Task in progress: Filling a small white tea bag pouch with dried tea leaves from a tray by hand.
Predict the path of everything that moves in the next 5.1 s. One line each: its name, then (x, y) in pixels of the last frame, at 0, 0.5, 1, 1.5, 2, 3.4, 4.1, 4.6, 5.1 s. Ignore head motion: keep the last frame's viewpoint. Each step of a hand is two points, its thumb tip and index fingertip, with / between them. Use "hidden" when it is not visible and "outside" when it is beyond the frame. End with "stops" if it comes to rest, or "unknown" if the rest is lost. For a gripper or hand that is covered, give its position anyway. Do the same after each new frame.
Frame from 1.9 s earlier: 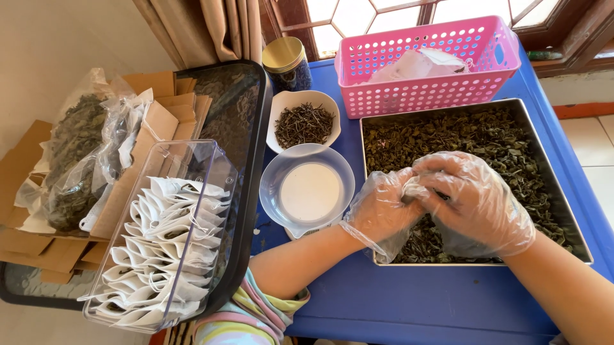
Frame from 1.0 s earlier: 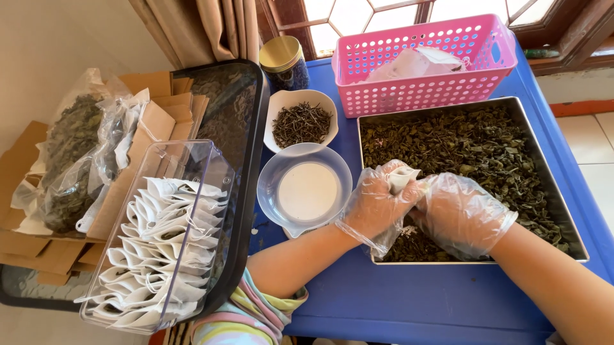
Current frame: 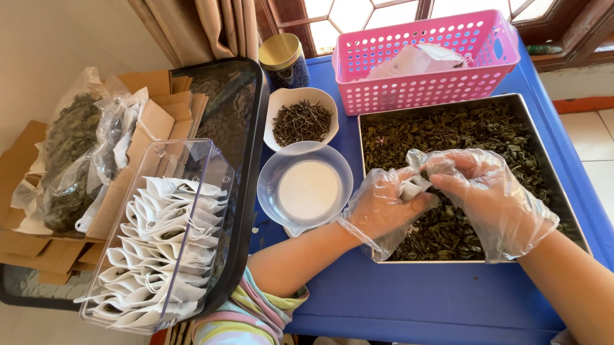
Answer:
left hand: (434, 195)/(427, 184) (433, 194)/(425, 187) (432, 197)/(430, 187) (427, 193)/(419, 201) (414, 188)/(383, 208) (429, 196)/(389, 213) (432, 195)/(401, 209) (430, 195)/(405, 214) (428, 198)/(427, 193)
right hand: (433, 177)/(427, 167) (433, 180)/(426, 174) (418, 196)/(405, 188) (421, 186)/(416, 177) (402, 229)/(393, 193) (438, 179)/(435, 170) (440, 179)/(437, 173) (426, 193)/(417, 179) (418, 198)/(411, 188)

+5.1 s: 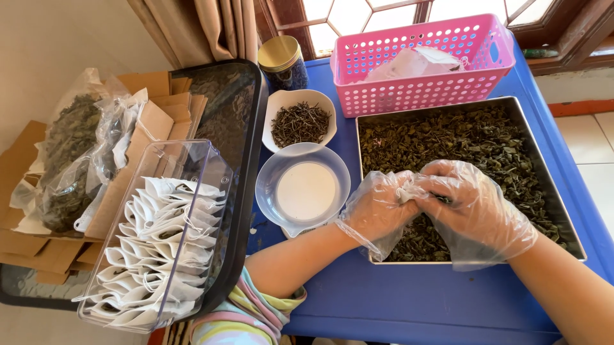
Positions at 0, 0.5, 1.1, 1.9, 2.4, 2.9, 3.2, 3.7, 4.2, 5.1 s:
small white tea bag pouch: (408, 191) (412, 174) (411, 175) (413, 175) (409, 177) (408, 181) (419, 169) (419, 182) (419, 175) (419, 175)
left hand: (427, 197)/(425, 193) (426, 186)/(422, 177) (425, 185)/(419, 177) (421, 184)/(420, 168) (425, 186)/(426, 166) (425, 187)/(423, 168) (422, 185)/(421, 177) (430, 199)/(427, 175) (414, 178)/(422, 172) (423, 196)/(419, 163)
right hand: (417, 197)/(410, 187) (442, 166)/(437, 163) (440, 168)/(437, 168) (445, 163)/(444, 170) (428, 180)/(423, 164) (424, 186)/(421, 172) (439, 168)/(441, 161) (429, 185)/(427, 180) (433, 180)/(430, 174) (427, 185)/(429, 178)

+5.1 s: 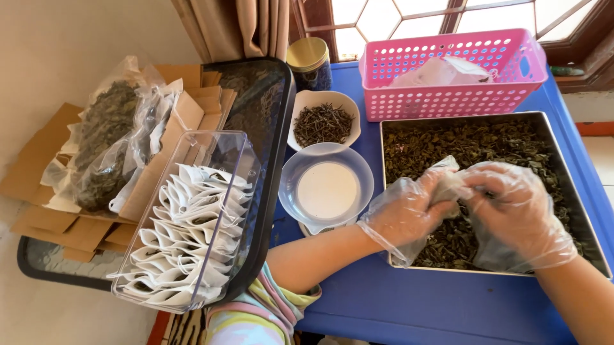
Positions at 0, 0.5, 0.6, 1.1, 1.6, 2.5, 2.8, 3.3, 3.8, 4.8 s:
small white tea bag pouch: (448, 182) (469, 146) (408, 162) (332, 195) stops
left hand: (456, 202)/(451, 170) (465, 237)/(467, 221) (460, 233)/(452, 229) (471, 233)/(471, 226) (459, 241)/(461, 230) (453, 262)/(466, 245) (451, 264)/(470, 247) (452, 247)/(455, 248) (448, 251)/(455, 252) (449, 248)/(451, 253)
right hand: (459, 192)/(461, 185) (493, 150)/(491, 140) (425, 162)/(417, 156) (406, 176)/(427, 187) (411, 202)/(423, 201) (422, 201)/(426, 206) (415, 202)/(421, 205) (471, 176)/(424, 164) (453, 40)/(483, 50) (511, 31)/(510, 26)

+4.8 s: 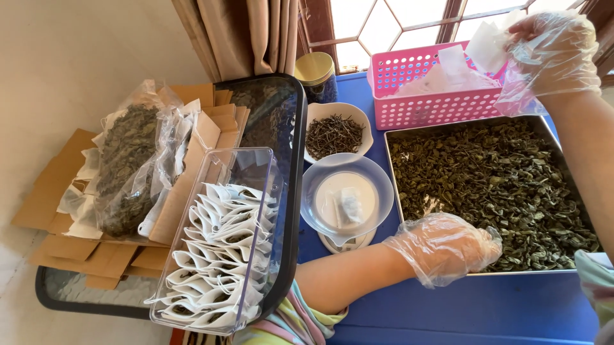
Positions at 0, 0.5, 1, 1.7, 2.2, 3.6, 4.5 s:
small white tea bag pouch: (487, 47) (495, 41) (469, 170) (471, 198) (469, 189) (464, 178) (472, 180)
left hand: (466, 250)/(469, 254) (468, 251)/(473, 254) (482, 227)/(475, 220) (496, 216)/(476, 204) (461, 191)/(453, 198) (467, 191)/(462, 196) (474, 193)/(455, 206)
right hand: (509, 38)/(508, 32) (531, 12)/(524, 20) (475, 164)/(466, 163) (477, 194)/(469, 191) (478, 186)/(476, 186) (475, 181)/(470, 185) (472, 194)/(463, 198)

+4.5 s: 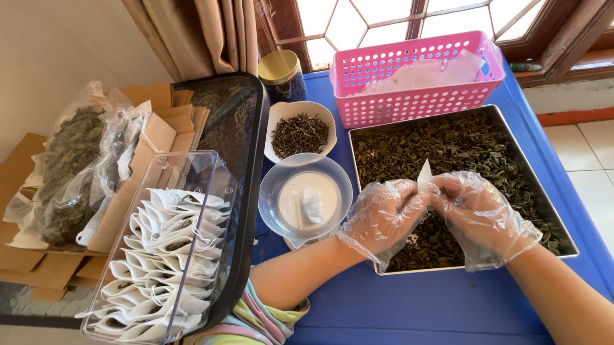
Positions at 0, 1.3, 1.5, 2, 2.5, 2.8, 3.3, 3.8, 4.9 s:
small white tea bag pouch: (425, 182) (423, 188) (421, 189) (423, 193) (422, 197) (418, 196) (418, 199) stops
left hand: (423, 195)/(409, 208) (419, 193)/(408, 205) (418, 192)/(405, 206) (422, 195)/(411, 204) (419, 201)/(402, 215) (421, 197)/(406, 209) (415, 195)/(409, 200) (414, 203)/(412, 204) (426, 210)/(424, 200)
right hand: (427, 195)/(420, 199) (421, 201)/(423, 206) (418, 203)/(429, 217) (427, 197)/(423, 205) (428, 197)/(429, 198) (427, 199)/(422, 193) (424, 208)/(421, 194) (424, 216)/(405, 192) (425, 207)/(422, 199)

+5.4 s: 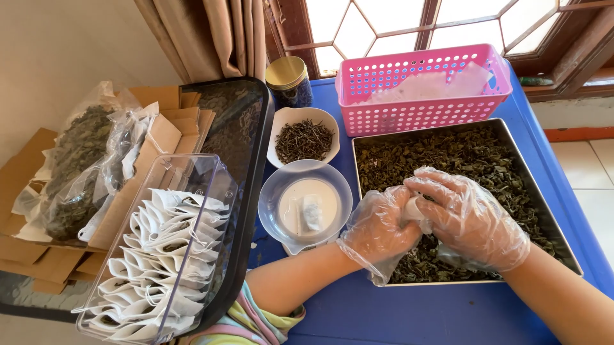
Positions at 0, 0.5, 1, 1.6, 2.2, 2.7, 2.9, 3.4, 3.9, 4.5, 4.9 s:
small white tea bag pouch: (414, 211) (419, 229) (413, 213) stops
pinch of dried tea leaves: hidden hidden hidden hidden hidden hidden hidden hidden (458, 190) (433, 199) (432, 202)
left hand: (418, 219)/(417, 194) (417, 221)/(418, 215) (410, 221)/(420, 219) (408, 220)/(416, 221) (411, 217)/(418, 215) (411, 218)/(415, 217) (412, 219)/(415, 217) (411, 221)/(416, 216) (411, 218)/(415, 219) (414, 222)/(415, 216) (417, 220)/(408, 221)
right hand: (428, 204)/(417, 204) (405, 227)/(412, 215) (422, 214)/(411, 188) (429, 194)/(421, 181) (443, 187)/(439, 180) (464, 182)/(453, 157) (453, 172)/(452, 172) (432, 271)/(418, 237) (440, 194)/(439, 186) (447, 205)/(443, 194) (449, 209)/(441, 201)

